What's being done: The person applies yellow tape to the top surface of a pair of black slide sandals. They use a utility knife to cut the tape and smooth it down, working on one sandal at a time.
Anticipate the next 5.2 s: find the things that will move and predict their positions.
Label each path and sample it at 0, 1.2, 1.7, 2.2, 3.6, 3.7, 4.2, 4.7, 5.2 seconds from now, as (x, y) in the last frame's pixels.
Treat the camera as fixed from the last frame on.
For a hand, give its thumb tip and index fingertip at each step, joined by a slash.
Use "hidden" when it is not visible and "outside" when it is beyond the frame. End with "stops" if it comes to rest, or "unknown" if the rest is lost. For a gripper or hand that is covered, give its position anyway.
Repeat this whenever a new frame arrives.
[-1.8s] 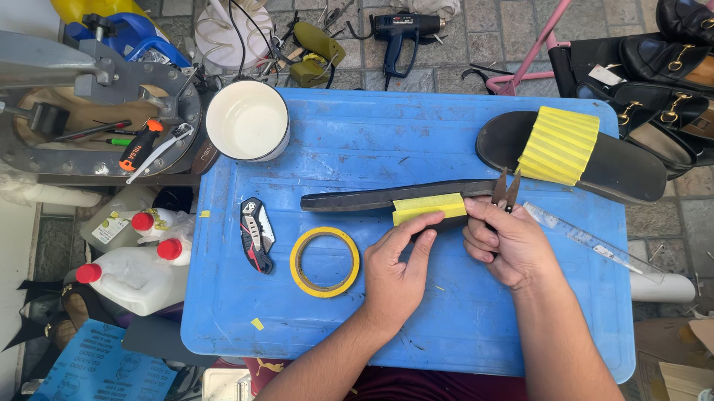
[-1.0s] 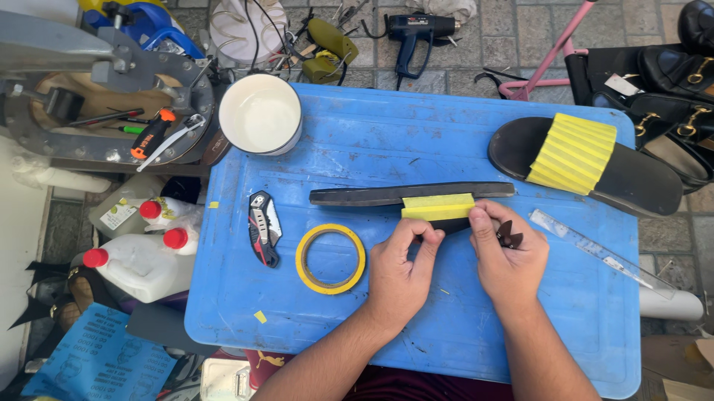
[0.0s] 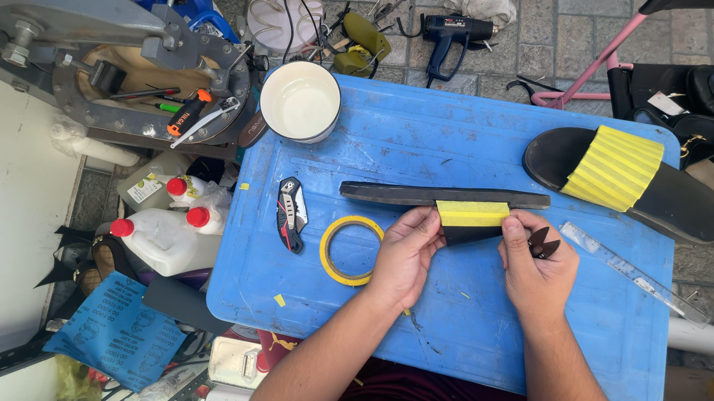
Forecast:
black slide sandal with yellow tape: (446, 200) (446, 201) (447, 203) (448, 196) (453, 169) stops
black thread snips: (541, 244) (539, 244) (538, 245) (535, 243) (483, 219) (478, 220) stops
left hand: (433, 216)/(445, 210) (425, 217)/(438, 214) (444, 214)/(451, 222) (420, 220)/(431, 222) (427, 214)/(433, 178) (426, 210)/(432, 176) (426, 203)/(433, 177) stops
right hand: (510, 221)/(505, 218) (508, 223)/(503, 219) (506, 228)/(501, 218) (506, 227)/(499, 217) (476, 230)/(484, 204) (474, 229)/(478, 207) (465, 229)/(467, 213) stops

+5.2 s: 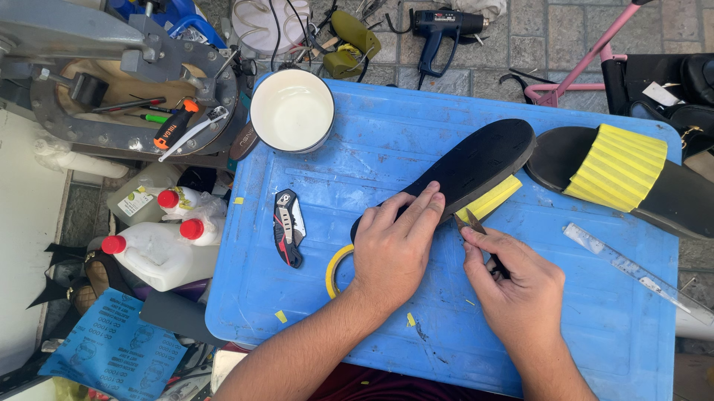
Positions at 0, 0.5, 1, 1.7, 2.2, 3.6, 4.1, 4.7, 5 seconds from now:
black slide sandal with yellow tape: (451, 182) (451, 182) (452, 182) (455, 183) (433, 181) stops
roll of yellow tape: (338, 272) (338, 272) (338, 272) (338, 272) (338, 272) (486, 326) (500, 305) (524, 271) (547, 277)
black thread snips: (480, 238) (479, 239) (478, 240) (506, 249) (551, 241) (556, 285) (561, 312) (589, 268) (601, 249)
left hand: (430, 222)/(437, 193) (431, 225)/(436, 194) (430, 223)/(436, 194) (417, 222)/(432, 187) (387, 208)/(405, 167) (428, 262)/(437, 253) (436, 275)/(441, 259) (451, 247)/(465, 249) (469, 240)/(471, 240)
right hand: (468, 246)/(469, 232) (467, 249)/(469, 234) (464, 248)/(466, 233) (491, 246)/(511, 229) (519, 238)/(533, 242) (508, 277)/(500, 253) (513, 288)/(524, 274) (507, 259)/(518, 217) (523, 234)/(521, 215)

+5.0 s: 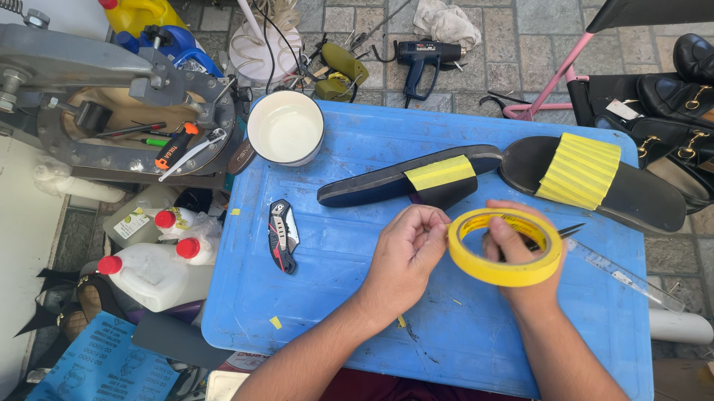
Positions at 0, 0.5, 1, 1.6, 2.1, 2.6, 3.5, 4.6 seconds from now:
black slide sandal with yellow tape: (413, 180) (413, 180) (419, 186) (426, 204) stops
roll of yellow tape: (504, 246) (538, 182) (534, 196) (548, 234) (546, 241) (546, 241) (543, 242) (540, 241)
black thread snips: (561, 234) (598, 186) (595, 199) (610, 230) (610, 241) (608, 241) (606, 246) (602, 245)
left hand: (444, 228)/(446, 228) (416, 202)/(412, 202) (416, 217)/(410, 221) (424, 238)/(416, 236) (420, 232)/(414, 232) (419, 228)/(413, 228) (413, 227)/(409, 225) (420, 222)/(393, 218)
right hand: (494, 224)/(492, 209) (558, 161)/(568, 161) (558, 185)/(575, 185) (542, 220)/(550, 211) (547, 230)/(550, 227) (545, 233)/(548, 230) (532, 238)/(548, 236) (528, 238)/(545, 234)

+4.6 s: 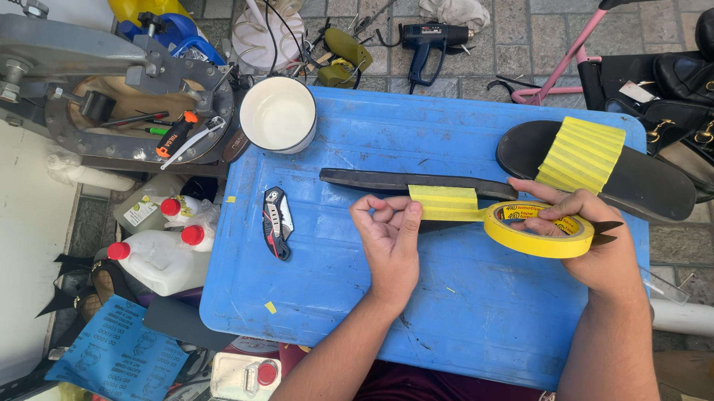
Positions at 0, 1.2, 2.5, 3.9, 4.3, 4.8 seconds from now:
black slide sandal with yellow tape: (422, 190) (422, 191) (433, 202) stops
roll of yellow tape: (539, 228) (537, 225) (546, 215) (544, 206) stops
black thread snips: (604, 233) (602, 233) (621, 218) (497, 248) (496, 249) (494, 240)
left hand: (414, 211)/(387, 206) (464, 213)/(392, 173) (463, 213)/(410, 140) (507, 218)/(521, 201) stops
right hand: (527, 226)/(544, 222) (525, 220)/(545, 217) (548, 198)/(562, 195) (501, 243)/(491, 230) (501, 243)/(488, 234) (496, 229)/(492, 224)

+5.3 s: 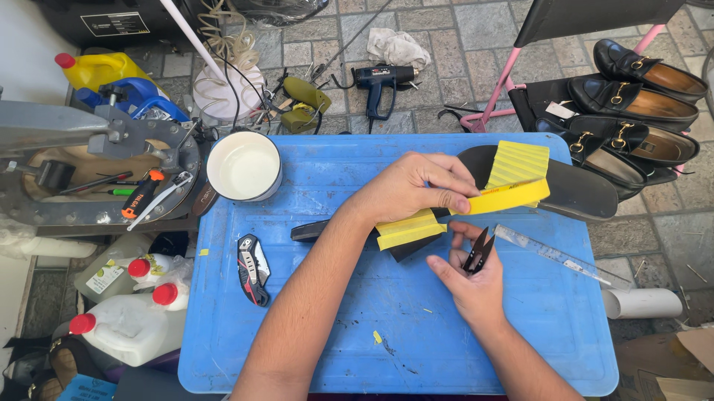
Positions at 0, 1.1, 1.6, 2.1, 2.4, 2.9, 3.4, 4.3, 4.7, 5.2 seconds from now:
black slide sandal with yellow tape: (392, 231) (375, 227) (379, 226) (380, 224) (381, 222) (382, 222) (381, 221) (381, 221) (382, 222) (383, 226)
roll of yellow tape: (502, 197) (321, 293) stops
black thread snips: (479, 252) (472, 236) (476, 238) (478, 254) (479, 235) (454, 265) (448, 261) (448, 257) (454, 255) (486, 262)
left hand: (465, 212)/(477, 197) (388, 242)/(383, 231) (383, 243)/(384, 238) (382, 243)/(379, 238) (383, 243)/(384, 239) (394, 247)/(396, 238) (394, 245)/(397, 238) (395, 248)/(396, 239) (398, 248)/(397, 239) (387, 245)/(382, 239)
right hand: (433, 261)/(450, 231) (443, 232)/(438, 229) (449, 230)/(443, 225) (447, 241)/(448, 227) (457, 231)/(447, 223) (465, 253)/(447, 245) (453, 252)/(444, 235) (450, 248)/(442, 232) (458, 244)/(449, 232) (454, 258)/(463, 240)

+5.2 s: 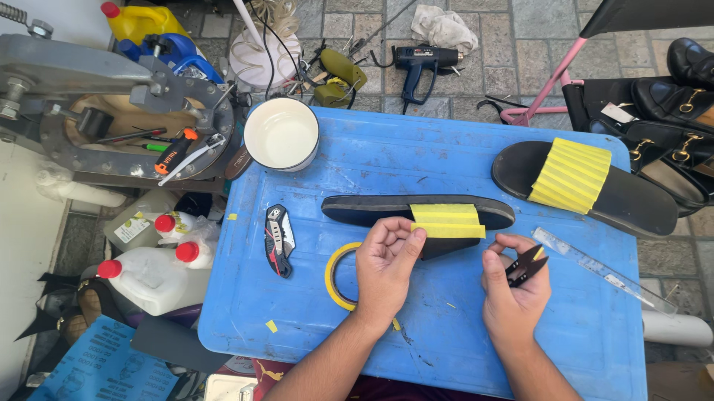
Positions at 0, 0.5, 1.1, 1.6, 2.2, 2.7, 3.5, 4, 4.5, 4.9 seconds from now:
black thread snips: (525, 266) (503, 274) (510, 251) (502, 250) (462, 274) (443, 289) (428, 291) (422, 277) (419, 269) (420, 267)
left hand: (420, 234)/(415, 228) (418, 236)/(417, 229) (420, 237)/(418, 229) (419, 237)/(418, 231) (415, 252)/(395, 239) (422, 281)/(428, 261) (406, 236)/(409, 232) (403, 237)/(406, 234) stops
right hand: (489, 257)/(502, 240) (470, 250)/(483, 236) (477, 243)/(474, 235) (480, 243)/(478, 230) (463, 278)/(457, 270) (446, 281)/(433, 287) (437, 290)/(408, 280) (426, 280)/(431, 277) (425, 265)/(429, 264) (425, 264)/(431, 263)

